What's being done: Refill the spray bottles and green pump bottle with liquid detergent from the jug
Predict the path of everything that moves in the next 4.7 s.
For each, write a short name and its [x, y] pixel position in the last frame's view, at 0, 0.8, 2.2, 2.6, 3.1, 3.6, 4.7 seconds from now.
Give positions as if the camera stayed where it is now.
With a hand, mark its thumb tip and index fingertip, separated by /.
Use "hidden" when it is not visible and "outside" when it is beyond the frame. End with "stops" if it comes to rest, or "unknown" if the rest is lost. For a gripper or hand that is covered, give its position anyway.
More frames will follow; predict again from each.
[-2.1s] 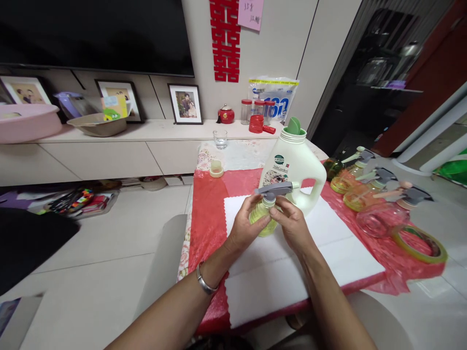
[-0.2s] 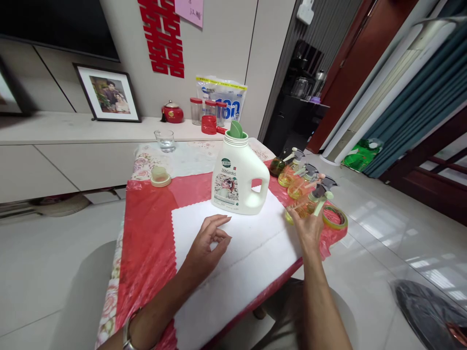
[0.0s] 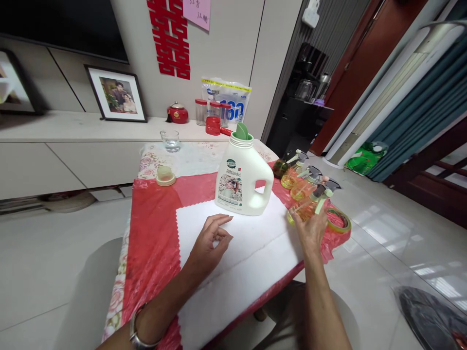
left hand: [229, 236]/[233, 220] [213, 247]/[220, 231] [174, 276]/[175, 236] [174, 280]/[176, 238] [175, 280]/[176, 242] [180, 278]/[178, 242] [192, 273]/[192, 236]
right hand: [291, 208]/[320, 201] [242, 264]/[250, 243] [211, 271]/[225, 240] [210, 274]/[222, 243] [208, 277]/[220, 243] [206, 279]/[218, 244] [296, 239]/[302, 231]

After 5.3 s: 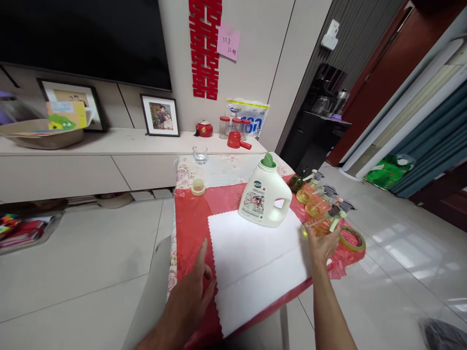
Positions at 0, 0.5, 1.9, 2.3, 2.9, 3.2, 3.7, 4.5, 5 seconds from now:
yellow spray bottle: [317, 228] [307, 232] [247, 268] [243, 277] [295, 236] [307, 184] [290, 165] [287, 147] [289, 137]
grey spray head with green trigger: [336, 213] [336, 213] [237, 235] [232, 240] [204, 199] [218, 211] stops
left hand: [209, 276]/[205, 242] [220, 280]/[226, 257] [250, 252]/[249, 236] [246, 263]/[242, 248] [211, 205]/[209, 202] [225, 219]/[225, 212] stops
right hand: [306, 221]/[339, 225] [298, 226]/[321, 216] [239, 267]/[251, 237] [241, 265]/[242, 242] [284, 241]/[302, 215] [298, 191]/[309, 163] [298, 171]/[287, 150] [290, 146]/[274, 149] [284, 144]/[274, 146]

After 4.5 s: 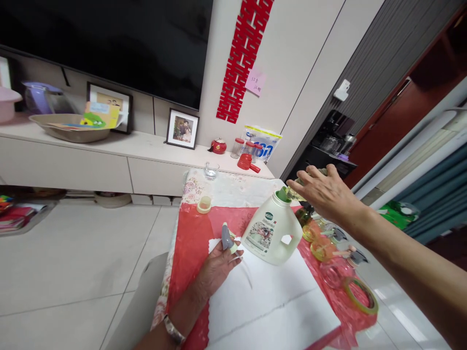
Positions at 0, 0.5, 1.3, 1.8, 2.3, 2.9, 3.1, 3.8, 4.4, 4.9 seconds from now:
yellow spray bottle: [306, 186] [311, 178] [316, 175] [318, 180] [312, 245] [276, 300] [263, 287] [253, 280] [252, 271] [249, 271]
right hand: [311, 187]/[293, 185] [305, 184]/[293, 183] [310, 185]/[295, 179] [315, 190]/[296, 183] [307, 257]/[304, 221] [279, 314]/[277, 275] [263, 300]/[266, 263] [253, 286]/[257, 258] [253, 288]/[273, 258] [258, 280]/[268, 256]

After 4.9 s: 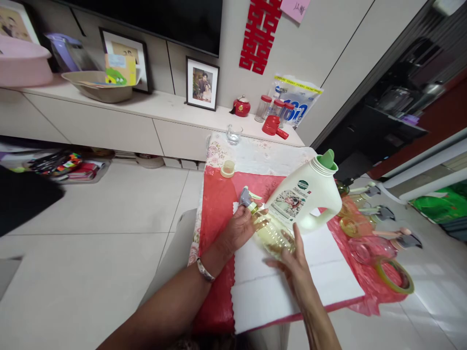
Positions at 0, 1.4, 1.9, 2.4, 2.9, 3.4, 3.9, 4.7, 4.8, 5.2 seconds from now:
yellow spray bottle: [275, 236] [245, 184] stops
grey spray head with green trigger: [247, 199] [251, 160] [252, 157] stops
pink spray bottle: [371, 249] [371, 249] [373, 249] [371, 257] [286, 290] [280, 272] [295, 265] [378, 206] [378, 197] [363, 174]
grey spray head with pink trigger: [408, 239] [408, 239] [404, 240] [424, 257] [318, 255] [297, 239] [294, 227] [258, 201] stops
left hand: [251, 209]/[249, 207] [254, 174]/[252, 165] [253, 183]/[249, 163] [251, 184]/[246, 165] [308, 261]/[320, 249] [302, 254]/[305, 244] [299, 244]/[300, 235] [262, 207]/[261, 206] stops
right hand: [283, 246]/[294, 225] [360, 258]/[365, 257] [363, 241]/[403, 253] [366, 250]/[384, 250] [295, 306]/[289, 258] [282, 291]/[288, 241] [284, 266]/[303, 240] [359, 214]/[393, 184] [360, 206]/[390, 174] [359, 186]/[365, 153]

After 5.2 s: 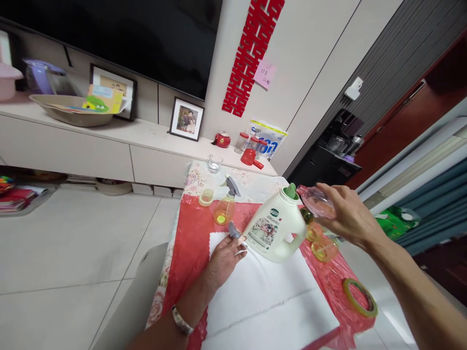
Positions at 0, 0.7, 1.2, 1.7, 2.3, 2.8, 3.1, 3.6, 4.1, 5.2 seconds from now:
pink spray bottle: [318, 202] [310, 189] [316, 180] [318, 175] [315, 270] [287, 287] [270, 277] [267, 277] [266, 281] [260, 268]
grey spray head with pink trigger: [235, 232] [236, 233] [236, 233] [236, 233] [229, 231] [233, 232] [240, 238] [240, 236] [243, 238] [233, 234]
left hand: [240, 238]/[240, 237] [241, 240]/[240, 238] [242, 241]/[242, 238] [241, 240]/[241, 238] [233, 234]/[231, 233] [238, 237]/[237, 234] [246, 245]/[246, 240] [246, 244]/[246, 238] [248, 247]/[252, 243] [240, 238]/[239, 235]
right hand: [316, 213]/[316, 186] [325, 192]/[303, 180] [317, 181]/[302, 179] [313, 182]/[299, 177] [313, 284]/[313, 245] [288, 301]/[289, 265] [266, 288]/[274, 254] [263, 286]/[271, 255] [263, 286]/[271, 256] [266, 282]/[282, 255]

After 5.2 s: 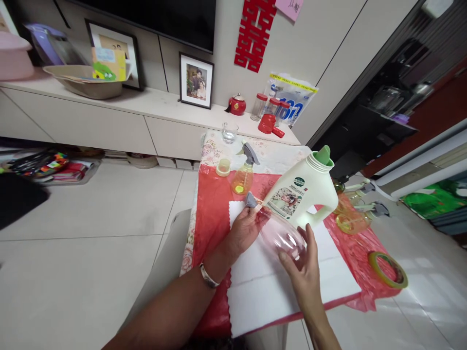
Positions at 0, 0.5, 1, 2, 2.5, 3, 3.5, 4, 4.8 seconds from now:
pink spray bottle: [281, 236] [280, 241] [280, 244] [268, 244] [273, 209] [266, 203] [280, 145] [259, 176] [261, 170]
grey spray head with pink trigger: [252, 202] [255, 203] [259, 203] [263, 202] [294, 179] [287, 185] [329, 115] [265, 150] [267, 150]
left hand: [260, 207]/[258, 204] [261, 209]/[261, 207] [263, 211]/[264, 208] [267, 213]/[271, 210] [254, 206]/[254, 204] [248, 201]/[253, 189] [251, 202]/[254, 195] [258, 208]/[259, 202] [261, 210]/[262, 203]
right hand: [288, 249]/[305, 226] [298, 248]/[301, 230] [300, 245]/[290, 235] [265, 257]/[284, 222] [260, 216]/[291, 188] [281, 211]/[290, 183] [313, 130]/[323, 134] [260, 150]/[267, 147] [375, 220]/[389, 225]

